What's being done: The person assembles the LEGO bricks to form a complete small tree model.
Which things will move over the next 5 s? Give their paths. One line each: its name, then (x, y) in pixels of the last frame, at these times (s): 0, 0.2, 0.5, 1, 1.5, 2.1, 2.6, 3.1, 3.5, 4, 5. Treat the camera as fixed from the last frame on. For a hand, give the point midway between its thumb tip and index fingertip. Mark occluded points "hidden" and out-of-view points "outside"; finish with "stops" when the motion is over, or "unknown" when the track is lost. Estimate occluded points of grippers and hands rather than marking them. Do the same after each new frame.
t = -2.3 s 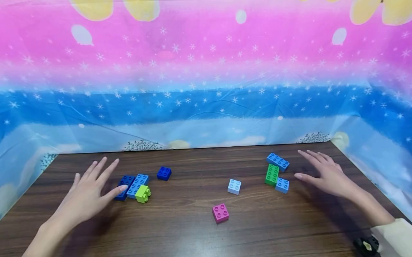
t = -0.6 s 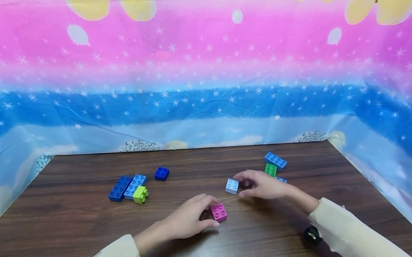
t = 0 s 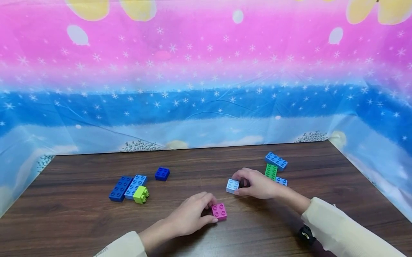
pink square brick: (220, 211) (217, 209) (214, 206) (214, 205) (214, 204) (213, 207) (215, 210) stops
pale blue square brick: (232, 186) (232, 186) (233, 186) (233, 186) (229, 186) (217, 198) (215, 199) stops
left hand: (213, 208) (211, 204) (208, 202) (207, 201) (208, 201) (208, 200) (208, 201) (207, 198) stops
right hand: (228, 184) (228, 184) (229, 183) (229, 184) (226, 183) (215, 194) stops

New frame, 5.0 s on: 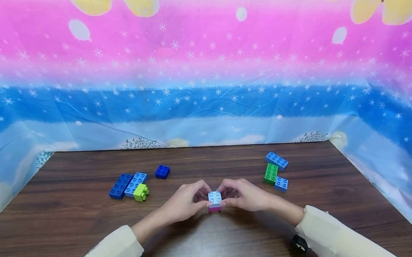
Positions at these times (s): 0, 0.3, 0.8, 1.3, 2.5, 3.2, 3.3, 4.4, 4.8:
right hand: (215, 196) (215, 196) (214, 196) (214, 196) (257, 176) (271, 180) stops

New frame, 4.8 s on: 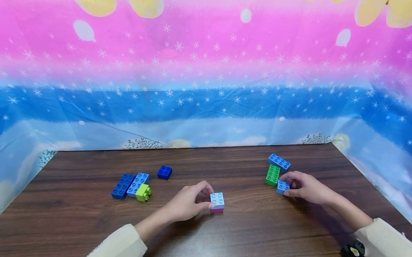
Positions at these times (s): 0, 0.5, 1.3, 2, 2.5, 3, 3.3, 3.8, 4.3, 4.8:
sky blue square brick: (283, 187) (283, 188) (282, 184) (269, 186) (252, 191) (238, 192) (228, 193) (221, 195) stops
right hand: (273, 183) (273, 184) (274, 181) (262, 183) (246, 188) (232, 189) (224, 190) (217, 193) stops

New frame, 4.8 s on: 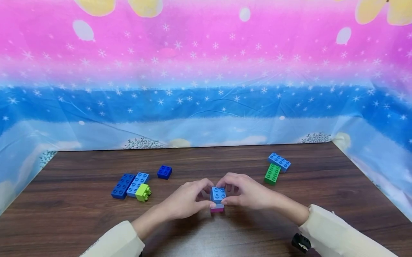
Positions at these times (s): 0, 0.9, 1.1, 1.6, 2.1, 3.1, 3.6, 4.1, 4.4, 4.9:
right hand: (215, 193) (217, 191) (218, 191) (217, 191) (218, 192) (218, 192) (218, 192) (220, 190) (234, 182) (259, 174)

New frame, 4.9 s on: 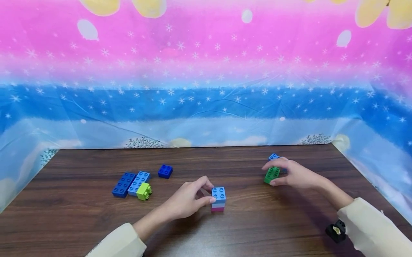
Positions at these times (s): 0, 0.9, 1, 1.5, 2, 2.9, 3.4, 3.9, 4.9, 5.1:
long green brick: (272, 175) (273, 176) (273, 177) (273, 180) (273, 180) (268, 179) (255, 181) (241, 187) (234, 187) (233, 187)
right hand: (259, 174) (263, 175) (262, 175) (261, 177) (261, 178) (256, 176) (244, 178) (230, 185) (221, 186) (221, 186)

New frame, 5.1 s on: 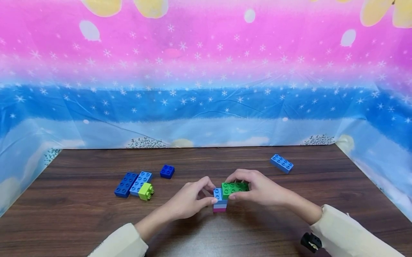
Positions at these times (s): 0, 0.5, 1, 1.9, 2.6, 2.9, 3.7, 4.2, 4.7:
left hand: (212, 193) (212, 193) (212, 192) (213, 192) (212, 191) (204, 181) (143, 167) (133, 174) (130, 177)

